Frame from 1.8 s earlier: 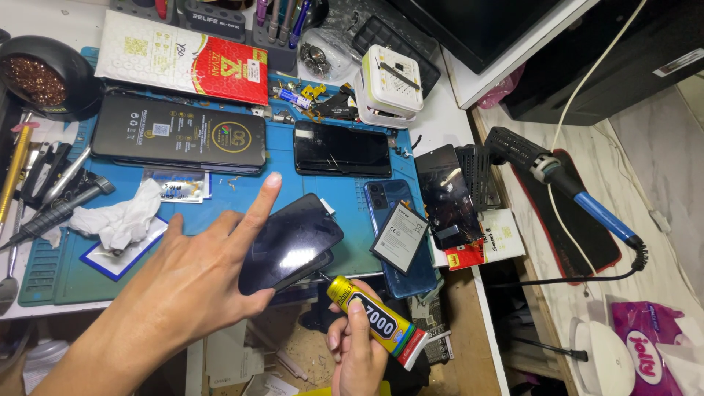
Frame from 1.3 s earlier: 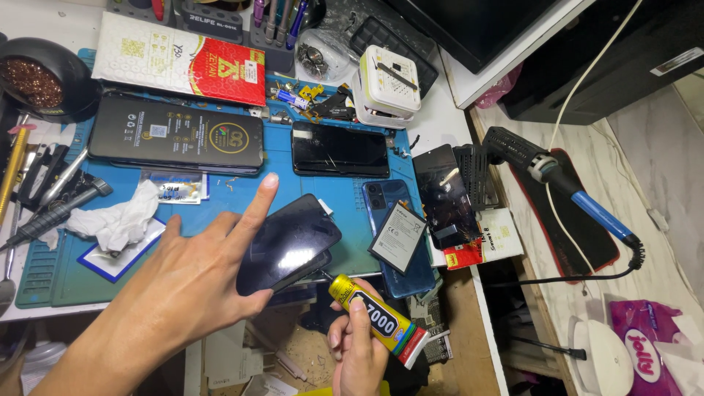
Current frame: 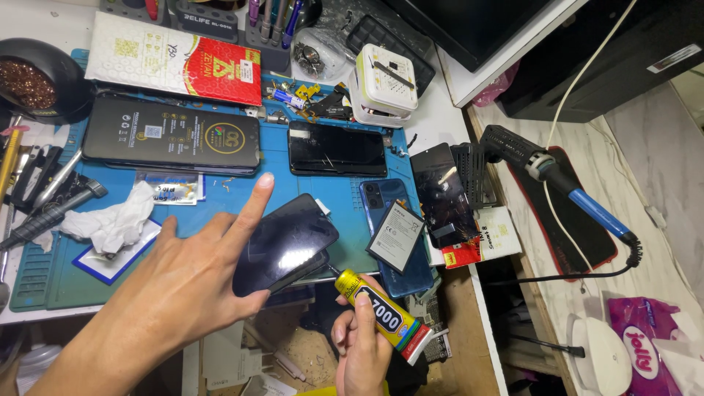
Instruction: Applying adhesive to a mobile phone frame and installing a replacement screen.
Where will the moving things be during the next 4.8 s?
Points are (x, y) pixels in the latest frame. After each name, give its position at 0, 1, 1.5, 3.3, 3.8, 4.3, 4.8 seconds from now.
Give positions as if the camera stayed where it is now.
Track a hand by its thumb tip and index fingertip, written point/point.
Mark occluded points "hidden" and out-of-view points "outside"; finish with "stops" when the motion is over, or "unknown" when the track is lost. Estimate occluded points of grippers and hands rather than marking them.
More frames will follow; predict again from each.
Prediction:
yellow T-7000 glue tube: (382, 315) (389, 308) (407, 311) hidden hidden (385, 319) (348, 322)
left hand: (263, 300)/(265, 181) (264, 304)/(269, 181) (265, 302)/(267, 178) (275, 301)/(285, 188) (273, 296)/(285, 176) stops
right hand: (364, 295)/(359, 276) (370, 292)/(367, 269) (394, 294)/(383, 270) unknown

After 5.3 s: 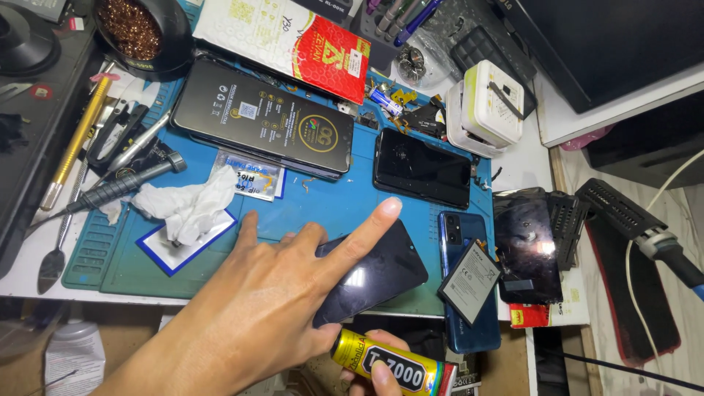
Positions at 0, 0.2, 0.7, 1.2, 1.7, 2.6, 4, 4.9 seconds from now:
yellow T-7000 glue tube: (392, 365) (394, 365) (397, 364) (399, 365) (399, 366) (406, 365) (487, 357) outside
left hand: (329, 327)/(392, 206) (332, 326)/(390, 205) (337, 332)/(387, 203) (336, 331)/(386, 204) (330, 324)/(384, 205) (333, 322)/(381, 205) (324, 335)/(363, 197) (335, 330)/(375, 190)
right hand: (379, 362)/(369, 338) (381, 361)/(371, 337) (387, 362)/(379, 334) (386, 363)/(380, 337) (383, 362)/(379, 336) (392, 365)/(386, 335) (479, 351)/(466, 320) outside

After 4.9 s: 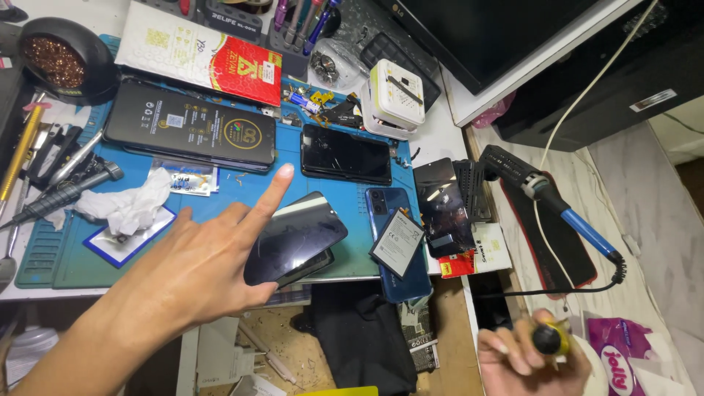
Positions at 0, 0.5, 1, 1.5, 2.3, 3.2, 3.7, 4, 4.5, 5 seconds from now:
yellow T-7000 glue tube: (550, 338) (427, 253) (403, 232) (396, 235) stops
left hand: (273, 291)/(286, 168) (270, 290)/(284, 171) (266, 293)/(279, 173) (262, 299)/(270, 172) (267, 295)/(278, 173) stops
right hand: (563, 343)/(545, 326) (414, 253)/(402, 239) (389, 237)/(378, 226) (379, 241)/(369, 229) stops

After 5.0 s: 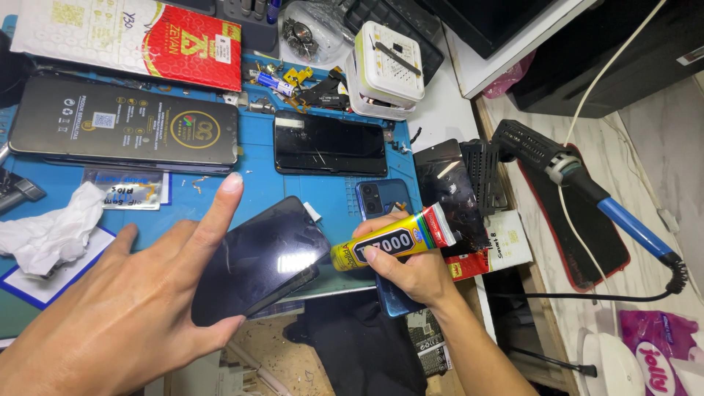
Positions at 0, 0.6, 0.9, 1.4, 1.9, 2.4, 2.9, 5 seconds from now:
yellow T-7000 glue tube: (389, 242) (392, 243) (392, 244) (391, 244) (388, 242) (386, 241) (404, 241) (543, 341)
black replacement phone screen: (260, 261) (259, 261) (258, 262) (258, 261) (258, 261) (259, 261) (258, 261) (231, 266)
left hand: (234, 328)/(232, 180) (233, 328)/(231, 182) (232, 328)/(230, 181) (233, 331)/(230, 181) (234, 330)/(230, 182) (234, 331)/(231, 182) (234, 329)/(229, 180) (210, 331)/(165, 178)
right hand: (368, 251)/(360, 239) (369, 255)/(361, 244) (370, 257)/(361, 246) (369, 253)/(361, 242) (367, 250)/(357, 236) (366, 250)/(355, 236) (388, 256)/(373, 246) (566, 348)/(540, 339)

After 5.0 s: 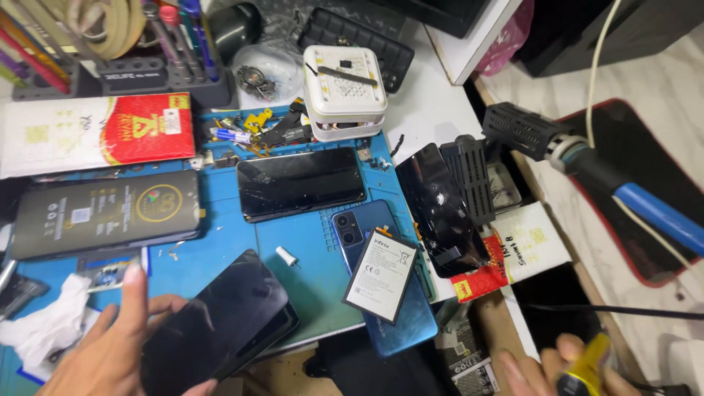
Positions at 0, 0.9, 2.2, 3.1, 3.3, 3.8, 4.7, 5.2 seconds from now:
yellow T-7000 glue tube: (585, 369) (354, 253) (339, 257) (438, 265) (516, 359) outside outside (363, 285)
black replacement phone screen: (213, 326) (211, 328) (212, 327) (210, 328) (207, 330) (197, 344) (186, 382) (185, 379)
left hand: (203, 391)/(131, 259) (204, 393)/(163, 257) (203, 394)/(160, 255) (202, 394)/(157, 252) (197, 394)/(151, 251) outside/(139, 260) outside/(147, 288) outside/(139, 281)
right hand: (618, 377)/(580, 367) (330, 266)/(328, 255) (313, 270)/(312, 262) (439, 269)/(408, 256) (562, 371)/(485, 327) outside outside (341, 296)/(366, 305)

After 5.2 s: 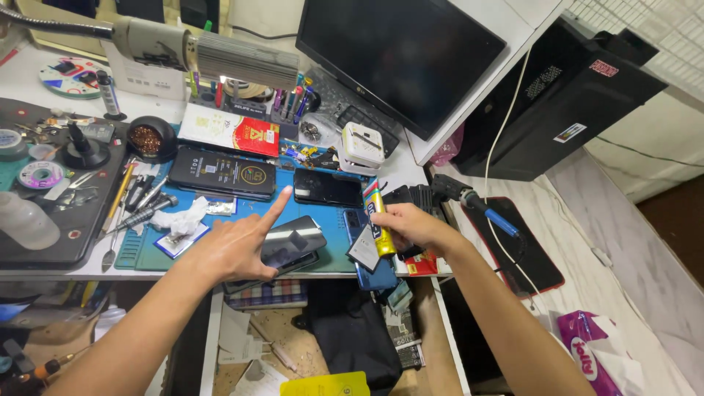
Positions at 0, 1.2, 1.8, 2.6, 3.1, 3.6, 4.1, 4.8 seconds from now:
yellow T-7000 glue tube: (378, 220) (258, 373) (256, 370) (217, 380) stops
black replacement phone screen: (289, 242) (288, 242) (287, 244) (285, 244) (277, 250) (276, 251) (276, 249) (257, 259)
left hand: (273, 271)/(286, 189) (273, 272)/(293, 190) (273, 273)/(293, 190) (272, 275)/(291, 190) (270, 275)/(284, 190) (269, 276)/(284, 191) (270, 276)/(284, 191) (213, 233)/(212, 187)
right hand: (370, 219)/(377, 232) (237, 390)/(253, 387) outside/(236, 382) (256, 346)/(262, 345) (287, 279)/(272, 217) (279, 283)/(270, 238) (281, 276)/(279, 240) (283, 274)/(267, 235)

